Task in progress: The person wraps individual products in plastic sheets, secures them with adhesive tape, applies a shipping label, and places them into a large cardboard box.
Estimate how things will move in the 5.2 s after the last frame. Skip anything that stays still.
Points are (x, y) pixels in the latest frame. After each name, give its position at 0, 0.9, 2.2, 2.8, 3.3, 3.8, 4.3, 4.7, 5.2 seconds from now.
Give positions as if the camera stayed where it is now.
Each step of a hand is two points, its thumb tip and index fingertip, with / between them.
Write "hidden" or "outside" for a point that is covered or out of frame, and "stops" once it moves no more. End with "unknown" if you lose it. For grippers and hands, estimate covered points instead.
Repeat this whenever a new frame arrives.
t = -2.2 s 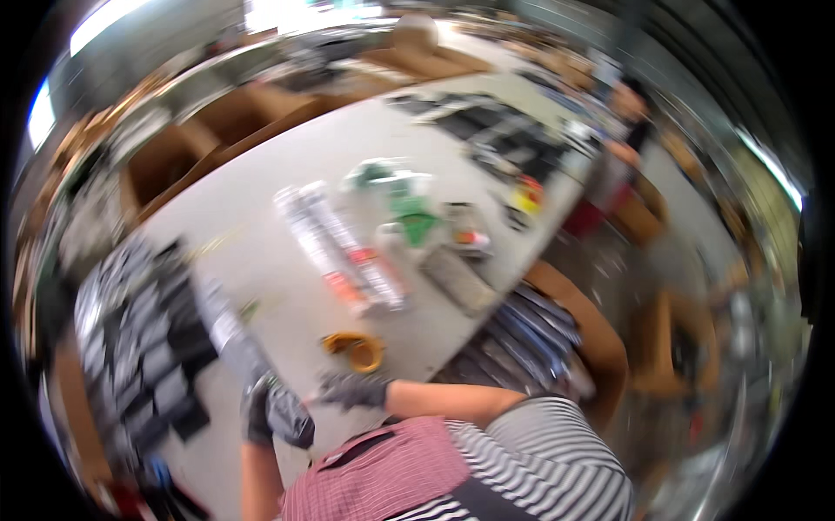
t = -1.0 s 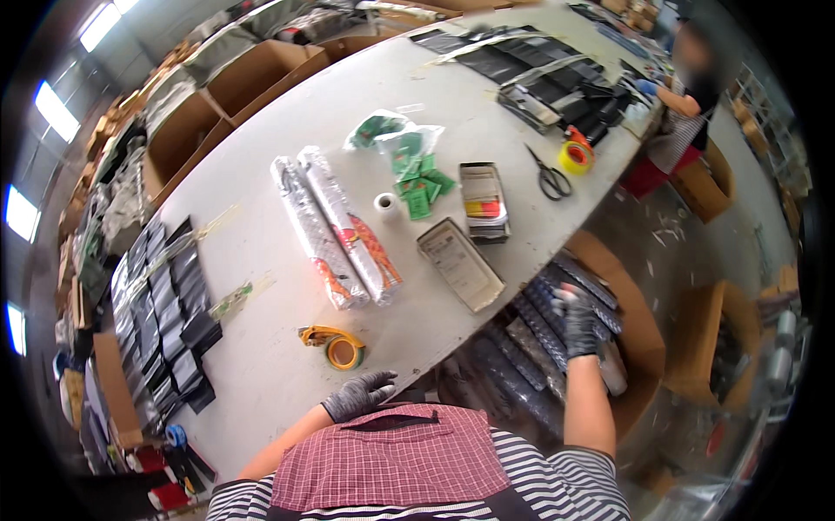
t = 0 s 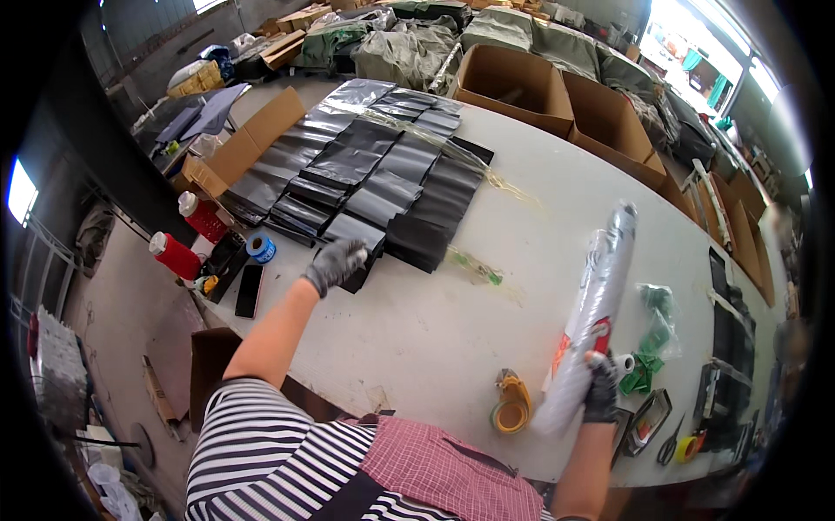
white printed roll with red patch: (594, 319) (473, 312) (483, 321) (526, 372) (468, 407) (466, 411) (472, 411) (454, 352) (452, 361)
grey plastic mailer bag: hidden (395, 170) (356, 165) (512, 173) (534, 272) (531, 264) (527, 247) (525, 212) (512, 246)
left hand: (365, 255)/(365, 246) (376, 211)/(384, 205) (346, 125)/(344, 123) (455, 246)/(454, 243) (477, 334)/(486, 328) (473, 326)/(470, 320) (470, 324)/(469, 317) (466, 279)/(463, 274) (451, 319)/(453, 316)
right hand: (593, 356)/(592, 335) (459, 365)/(492, 350) (471, 343)/(501, 324) (500, 420)/(530, 393) (446, 465)/(482, 439) (448, 464)/(484, 442) (460, 446)/(476, 429) (456, 358)/(487, 350) (480, 353)/(480, 357)

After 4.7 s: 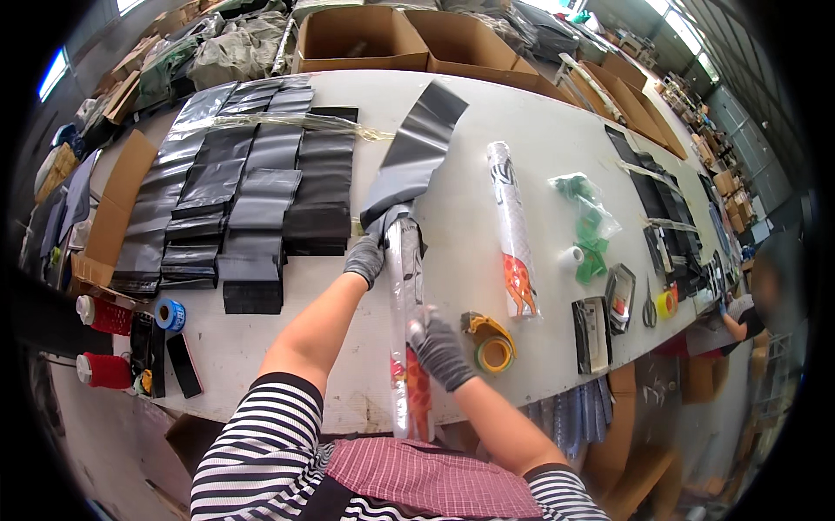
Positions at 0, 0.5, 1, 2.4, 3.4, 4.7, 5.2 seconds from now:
grey plastic mailer bag: (415, 154) (415, 193) (408, 243) (385, 255) (389, 255) (426, 265) (413, 259)
small white printed card: hidden hidden hidden (611, 287) (609, 269) (416, 396) hidden
left hand: (382, 245)/(377, 241) (387, 291)/(387, 287) (392, 354)/(398, 349) (357, 395)/(362, 383) (359, 393)/(364, 380) (400, 397)/(403, 383) (396, 395)/(401, 382)
right hand: (413, 328)/(439, 304) (432, 310)/(434, 314) (425, 369)/(421, 367) (610, 290)/(611, 287) (612, 266)/(612, 266) (429, 391)/(429, 392) (397, 378)/(399, 374)

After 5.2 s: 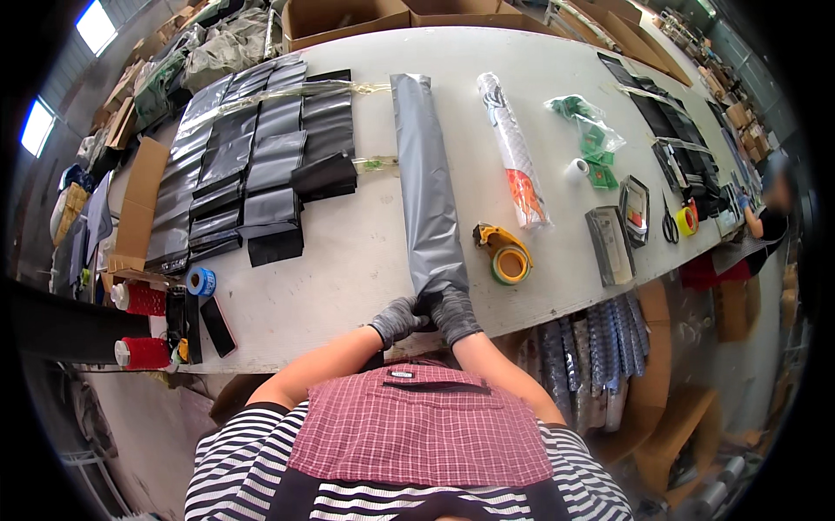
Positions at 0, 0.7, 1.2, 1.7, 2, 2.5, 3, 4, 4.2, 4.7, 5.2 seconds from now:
grey plastic mailer bag: (428, 186) (439, 180) (438, 180) (440, 172) (435, 184) (446, 190) (446, 194) (444, 198) (440, 194) (423, 213) (432, 192)
left hand: (426, 322)/(431, 309) (438, 319)/(441, 308) (446, 279)/(440, 255) (458, 283)/(459, 277) (446, 296)/(448, 289) (441, 297)/(434, 295) (435, 309)/(434, 315) (426, 271)/(449, 262) (421, 280)/(446, 267) (390, 277)/(393, 282) (443, 257)/(409, 210)
right hand: (426, 305)/(429, 302) (437, 266)/(442, 251) (434, 267)/(436, 253) (434, 254)/(435, 243) (429, 277)/(430, 267) (469, 324)/(461, 314) (442, 332)/(440, 322) (495, 314)/(486, 296) (483, 304)/(477, 298) (452, 261)/(455, 271) (471, 269)/(469, 271)

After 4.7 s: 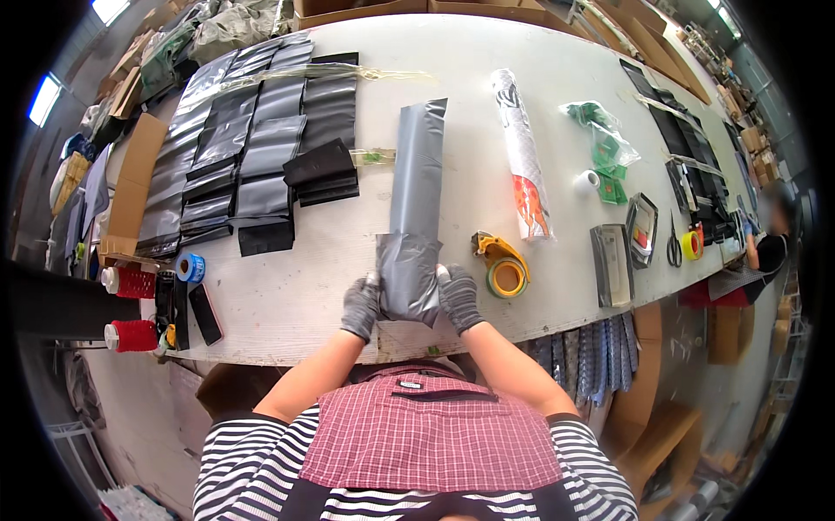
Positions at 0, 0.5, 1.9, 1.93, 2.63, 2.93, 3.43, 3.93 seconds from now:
grey plastic mailer bag: (415, 215) (424, 195) (438, 213) stops
white shipping label: hidden hidden (553, 274) (549, 278) (508, 279) (513, 296) (511, 324) (459, 181)
left hand: (377, 278)/(380, 283) (432, 262)/(400, 212) (540, 307)/(532, 298) (539, 307)/(531, 299) (512, 308)/(507, 299) (502, 299)/(495, 269) (506, 313)/(502, 311) (423, 191)/(429, 181)
right hand: (441, 266)/(444, 276) (459, 277)/(458, 278) (568, 307)/(564, 298) (563, 309)/(557, 301) (542, 331)/(534, 329) (544, 326)/(536, 326) (523, 329)/(526, 324) (624, 345)/(625, 347)

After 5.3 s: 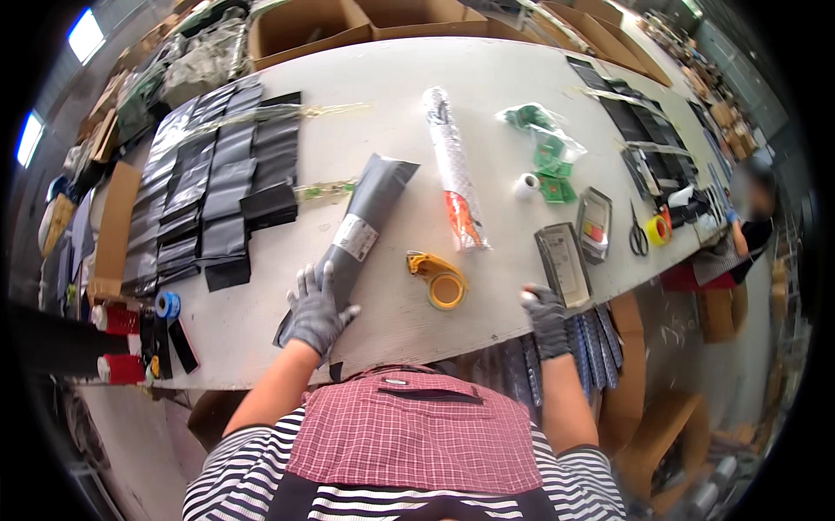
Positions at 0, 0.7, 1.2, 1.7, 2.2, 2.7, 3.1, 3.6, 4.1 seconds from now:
grey plastic mailer bag: (352, 245) (323, 269) (335, 265) (322, 236) (306, 248) (305, 243) (285, 235) (331, 239) (658, 295)
orange tape dispenser: (438, 280) (399, 338) (404, 335) (340, 295) (395, 328) (353, 298) (368, 278) (429, 283) (429, 283)
white shipping label: (355, 237) (334, 245) (344, 240) (317, 220) (318, 220) (319, 219) (292, 211) (325, 207) (686, 260)
left hand: (348, 312)/(325, 261) (355, 327)/(382, 343) (304, 295)/(290, 285) (312, 311)/(288, 275) (301, 311)/(296, 290) (298, 312)/(280, 275) (258, 276)/(263, 273) (343, 266)/(342, 260) (546, 315)/(556, 266)
right hand: (523, 299)/(526, 286) (413, 351)/(413, 322) (406, 356)/(417, 330) (346, 317)/(353, 280) (399, 350)/(400, 311) (358, 315)/(350, 284) (356, 270)/(361, 270) (370, 328)/(362, 312) (569, 396)/(584, 352)

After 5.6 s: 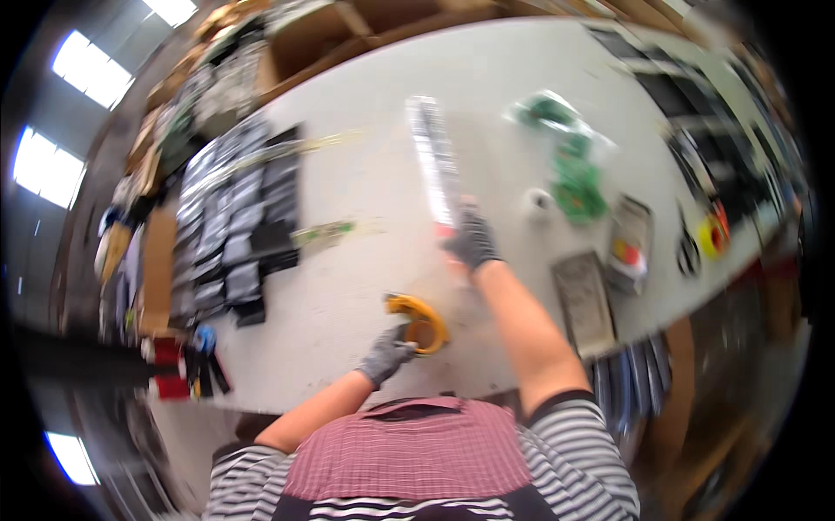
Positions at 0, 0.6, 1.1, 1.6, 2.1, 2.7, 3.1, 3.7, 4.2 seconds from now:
white printed roll with orange patch: (438, 186) (397, 226) (390, 235) (393, 235) (396, 235) (403, 234) (416, 281) (406, 342) (428, 370)
grey plastic mailer bag: hidden hidden hidden (241, 238) (238, 236) (202, 236) (176, 161) (358, 199) (361, 210)
orange tape dispenser: (419, 324) (458, 314) stops
left hand: (416, 347)/(416, 328) (265, 252)/(267, 247) (255, 224)/(258, 200) (261, 320)/(261, 308) (261, 293)/(263, 286) (168, 236)/(166, 233) (143, 226)/(140, 214) (388, 293)/(393, 289) (383, 298)/(383, 292)
right hand: (451, 240)/(461, 208) (400, 287)/(423, 238) (396, 308)/(414, 262) (400, 304)/(414, 258) (401, 300)/(421, 255) (389, 262)/(416, 226) (407, 325)/(423, 286) (420, 422)/(448, 375) (437, 433)/(463, 389)

